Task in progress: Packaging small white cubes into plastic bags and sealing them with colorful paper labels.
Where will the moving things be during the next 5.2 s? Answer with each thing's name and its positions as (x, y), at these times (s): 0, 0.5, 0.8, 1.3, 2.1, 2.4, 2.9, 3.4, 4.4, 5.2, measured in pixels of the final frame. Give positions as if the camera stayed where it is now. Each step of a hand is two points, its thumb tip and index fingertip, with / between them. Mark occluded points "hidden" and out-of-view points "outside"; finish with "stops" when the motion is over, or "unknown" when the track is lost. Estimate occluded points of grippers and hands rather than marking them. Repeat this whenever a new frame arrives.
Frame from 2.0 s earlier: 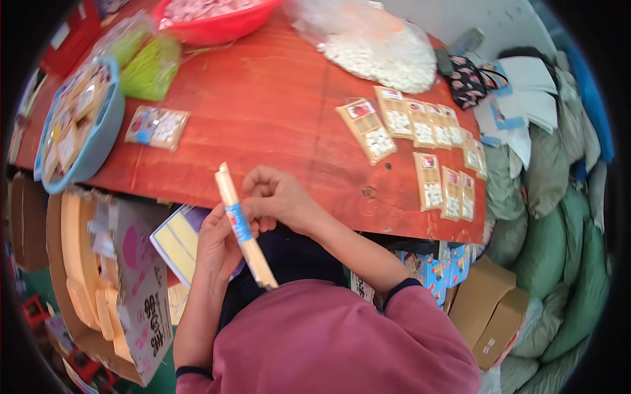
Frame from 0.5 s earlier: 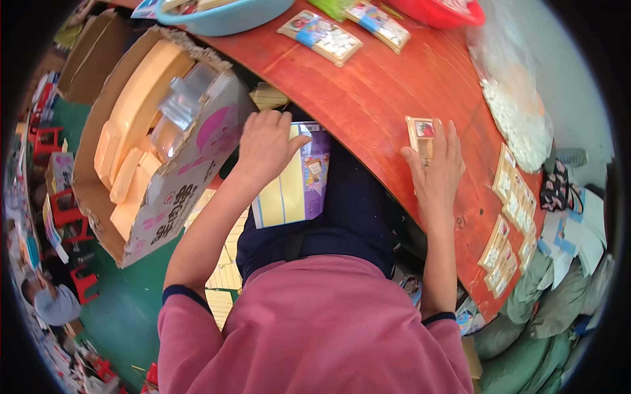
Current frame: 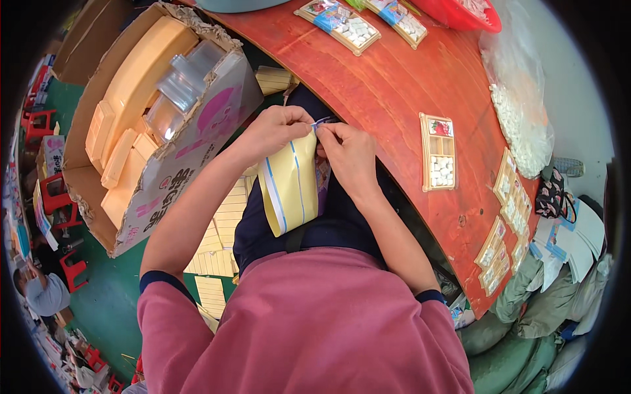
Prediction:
tan tray pack of white cubes: (439, 152) (439, 152) (439, 152) (439, 152) (439, 152) (439, 152) (439, 152) (439, 152) (373, 161) (415, 159)
stack of yellow label sheets: (290, 181) (290, 182) (291, 184) (291, 185) (293, 181) (291, 181) (288, 170) (281, 157) stops
purple label strip: (317, 167) (319, 170) (320, 178) (321, 174) (326, 168) (322, 172) (433, 251) (436, 145) (373, 151) (398, 141)
purple label strip: hidden hidden hidden hidden hidden hidden (322, 158) (337, 137) stops
left hand: (306, 127)/(307, 133) (303, 131)/(306, 130) (308, 132)/(310, 133) (310, 131)/(311, 136) (315, 135)/(310, 141) (314, 138)/(309, 149) (294, 131)/(298, 98) (418, 140)/(412, 136) (357, 158)/(348, 153) (390, 154)/(397, 152)
right hand: (321, 130)/(319, 134) (331, 144)/(327, 148) (324, 132)/(322, 140) (335, 140)/(333, 142) (340, 143)/(338, 149) (336, 135)/(333, 122) (460, 230)/(465, 227) (464, 146)/(471, 148) (397, 147)/(416, 142) (412, 134)/(403, 138)

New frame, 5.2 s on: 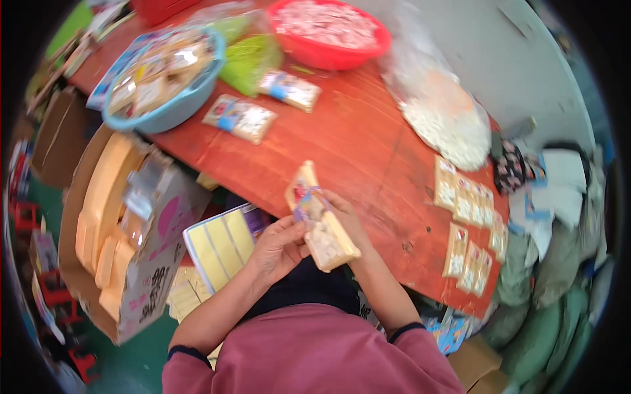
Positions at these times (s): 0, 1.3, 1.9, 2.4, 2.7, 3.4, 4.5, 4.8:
tan tray pack of white cubes: (320, 217) (252, 93) stops
tan tray pack of white cubes: (445, 182) (355, 183) (359, 191) (359, 191) (359, 191) (359, 191) (359, 191) (350, 197)
stack of yellow label sheets: (223, 244) (230, 262) (230, 269) (233, 268) (233, 270) (229, 231) stops
purple label strip: (310, 204) (237, 90) stops
purple label strip: (256, 223) (256, 242) (258, 251) (257, 245) (259, 252) (322, 272) (358, 182) (349, 188)
left hand: (295, 222)/(306, 215) (234, 210)/(222, 208) (234, 223)/(235, 222) (233, 223)/(235, 224) (238, 220)/(242, 224) (212, 211)/(215, 207) (339, 193)/(334, 184) (328, 200)/(321, 195)
right hand: (312, 195)/(307, 202) (344, 197)/(360, 174) (245, 220)/(248, 224) (263, 229)/(264, 229) (251, 222)/(244, 213) (341, 306)/(338, 304) (376, 166)/(382, 157) (366, 175)/(375, 166)

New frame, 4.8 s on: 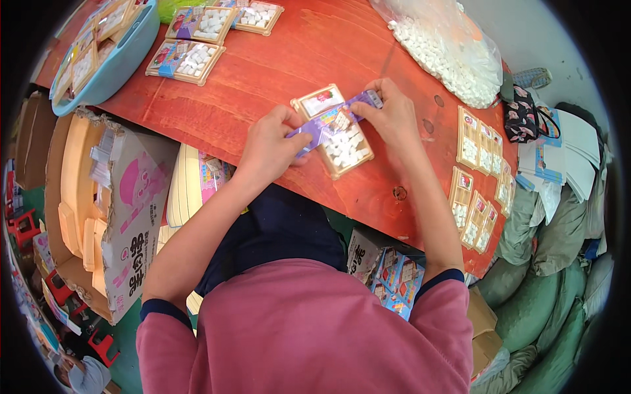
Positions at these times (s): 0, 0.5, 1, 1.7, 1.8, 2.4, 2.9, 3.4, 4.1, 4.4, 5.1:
tan tray pack of white cubes: (332, 131) (267, 176) (271, 177) (267, 171) (262, 171) (260, 162) (185, 47) stops
tan tray pack of white cubes: (468, 136) (468, 136) (468, 136) (468, 136) (468, 136) (468, 136) (468, 139) (412, 125) (337, 146) stops
stack of yellow label sheets: (195, 183) (195, 183) (195, 183) (195, 183) (195, 183) (195, 183) (195, 183) (195, 183) (193, 184) (190, 227) (191, 237)
purple label strip: (332, 120) (276, 162) (278, 163) (274, 158) (265, 158) (261, 154) (169, 45) stops
pink label strip: (208, 175) (208, 175) (208, 175) (208, 175) (208, 175) (208, 175) (208, 175) (208, 175) (201, 187) (207, 203) (215, 216)
pink label strip: hidden hidden hidden hidden hidden hidden (230, 191) (230, 191) (220, 184) (221, 173) hidden
left hand: (305, 136)/(296, 129) (241, 176)/(236, 173) (243, 177)/(245, 175) (235, 169)/(250, 163) (229, 171)/(246, 161) (234, 145)/(250, 144) (160, 62)/(163, 54) (189, 141)/(175, 126) (199, 160)/(184, 131) (184, 175)/(187, 178) (197, 182)/(201, 180)
right hand: (355, 105)/(367, 94) (295, 147)/(307, 134) (299, 146)/(308, 136) (291, 141)/(295, 132) (278, 146)/(280, 136) (265, 150)/(281, 144) (458, 122)/(470, 130) (401, 131)/(417, 117) (220, 207)/(213, 178) (226, 214)/(216, 195) (207, 176)/(210, 179)

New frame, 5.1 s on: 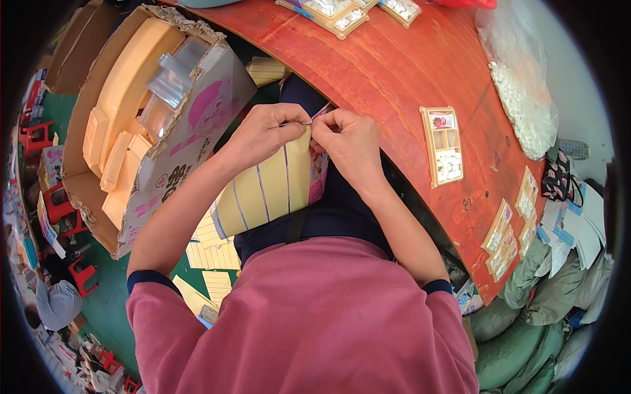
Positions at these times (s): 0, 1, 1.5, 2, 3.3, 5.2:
tan tray pack of white cubes: (443, 146) (443, 146) (443, 146) (443, 146) (384, 160) outside
stack of yellow label sheets: (270, 182) (272, 163) (266, 145) (266, 145) (266, 145) (266, 170)
pink label strip: (317, 167) (373, 256) (456, 162) (436, 138) (374, 149) outside
pink label strip: hidden (312, 142) (326, 126) (326, 126) (326, 126) (315, 146)
left hand: (300, 128)/(301, 128) (278, 127)/(269, 121) (419, 161)/(413, 152) (408, 137)/(402, 122) (351, 144)/(363, 142) (291, 113)/(283, 116)
right hand: (317, 126)/(314, 130) (408, 262)/(410, 256) (489, 145)/(486, 147) (452, 133)/(463, 132) (403, 136)/(402, 135) (322, 132)/(323, 126)

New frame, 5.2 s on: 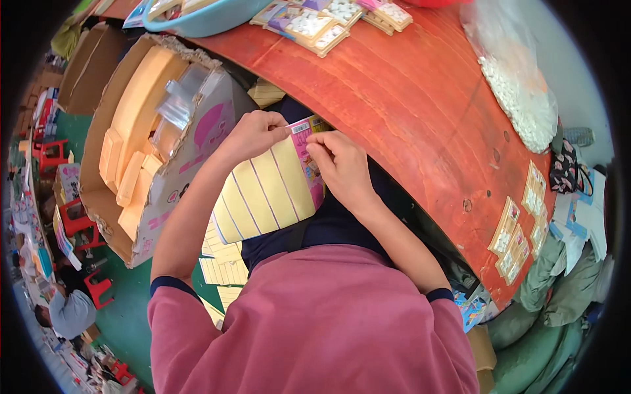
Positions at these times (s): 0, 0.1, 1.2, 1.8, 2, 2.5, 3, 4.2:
tan tray pack of white cubes: (505, 226) (505, 226) (505, 226) (505, 226) (505, 226) (505, 226) (505, 226) (428, 175)
stack of yellow label sheets: (266, 185) (265, 188) (274, 195) (266, 194) (270, 195) (276, 190) (275, 172) (286, 159)
pink label strip: (308, 160) (309, 165) (315, 178) (310, 177) (315, 174) (323, 190) (452, 213) (475, 139)
left hand: (285, 131)/(279, 134) (281, 132)/(281, 135) (308, 138)/(312, 135) (298, 139)/(303, 136) (291, 135)/(297, 134) (294, 134)/(298, 140) (268, 128)/(266, 127) (411, 192)/(426, 179)
right hand: (312, 146)/(313, 140) (305, 138)/(305, 138) (322, 131)/(316, 136) (313, 134)/(314, 135) (321, 142)/(325, 143) (305, 143)/(305, 127) (491, 227)/(487, 227) (463, 172)/(478, 167)

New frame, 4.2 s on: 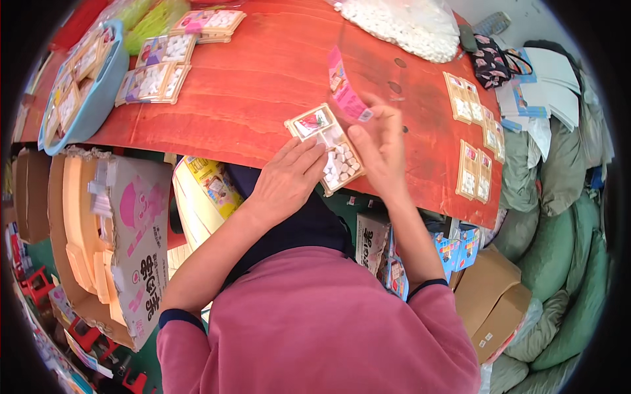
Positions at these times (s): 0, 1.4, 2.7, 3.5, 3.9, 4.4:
tan tray pack of white cubes: (327, 148) (283, 177) (281, 171) (163, 46) stops
tan tray pack of white cubes: (468, 169) (468, 169) (468, 169) (468, 169) (447, 164) (286, 123)
tan tray pack of white cubes: (483, 175) (483, 175) (483, 175) (483, 175) (468, 169) (331, 100)
pink label strip: (344, 89) (277, 168) (266, 166) (149, 43) (157, 44) hidden
left hand: (316, 173)/(322, 154) (248, 184)/(241, 184) (247, 165)/(263, 158) (132, 58)/(140, 55) (166, 79)/(161, 66) (299, 180)/(303, 150)
right hand: (352, 128)/(366, 113) (299, 146)/(317, 136) (282, 144)/(282, 146) (445, 151)/(451, 149) (455, 164)/(470, 155) (309, 115)/(326, 88)

